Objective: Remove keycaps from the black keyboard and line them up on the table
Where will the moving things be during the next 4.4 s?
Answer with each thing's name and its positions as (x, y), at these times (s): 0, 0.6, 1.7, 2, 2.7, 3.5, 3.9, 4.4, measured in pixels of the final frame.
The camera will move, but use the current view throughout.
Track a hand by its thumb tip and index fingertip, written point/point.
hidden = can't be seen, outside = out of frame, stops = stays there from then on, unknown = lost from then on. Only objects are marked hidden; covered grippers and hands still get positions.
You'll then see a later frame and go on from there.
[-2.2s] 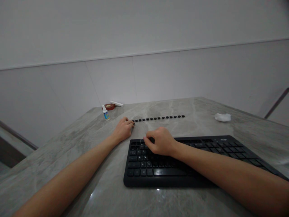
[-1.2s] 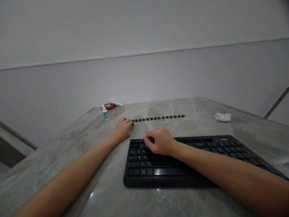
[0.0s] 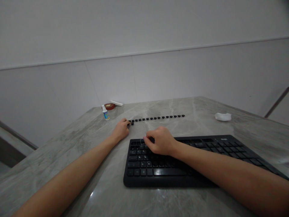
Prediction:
wire keycap puller: (150, 139) (150, 140) (150, 140) (150, 140) (150, 139) (150, 140) (150, 140) (150, 146)
left hand: (125, 128)/(132, 125) (124, 128)/(131, 122) (125, 127)/(131, 121) (125, 127)/(131, 122) (125, 129)/(134, 120) (125, 129)/(134, 121) (125, 128)/(134, 121) (126, 131)/(127, 136)
right hand: (145, 138)/(151, 144) (145, 138)/(151, 143) (145, 138)/(150, 143) (145, 138)/(151, 143) (145, 138)/(151, 143) (145, 138)/(150, 143) (145, 138)/(150, 143) (144, 145)/(149, 148)

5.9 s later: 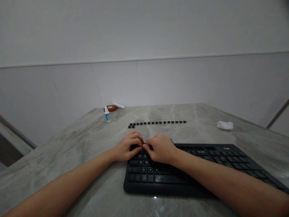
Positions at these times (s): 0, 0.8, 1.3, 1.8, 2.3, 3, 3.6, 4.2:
right hand: (145, 146)/(149, 148) (147, 152)/(149, 150) (145, 152)/(148, 152) (146, 151)/(147, 150) (146, 150)/(143, 147) (146, 151)/(145, 150) (146, 151)/(145, 149) (144, 147)/(148, 148)

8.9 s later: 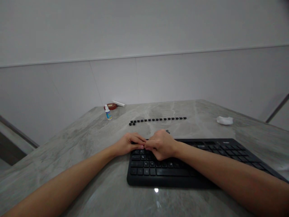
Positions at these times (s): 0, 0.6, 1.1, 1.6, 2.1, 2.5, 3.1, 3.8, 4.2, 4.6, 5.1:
black keycap: hidden hidden hidden hidden hidden hidden hidden hidden (145, 145) (146, 145) (144, 137)
wire keycap puller: (156, 140) (156, 141) (156, 143) (156, 140) (156, 140) (156, 140) (157, 145) (156, 142) (156, 142) (158, 136) (158, 134)
left hand: (145, 148)/(148, 148) (144, 149)/(148, 147) (144, 148)/(148, 148) (144, 146)/(148, 147) (143, 148)/(148, 148) (143, 148)/(148, 150) (145, 150)/(151, 148) (145, 149)/(147, 145) (141, 143)/(146, 144) (145, 149)/(147, 143) (142, 139)/(142, 134)
right hand: (150, 148)/(151, 150) (149, 148)/(151, 150) (149, 147)/(149, 149) (149, 146)/(151, 148) (149, 147)/(152, 150) (149, 148)/(153, 150) (152, 148)/(152, 150) (150, 143)/(147, 145) (150, 143)/(147, 144) (153, 135)/(148, 135) (154, 133)/(150, 132)

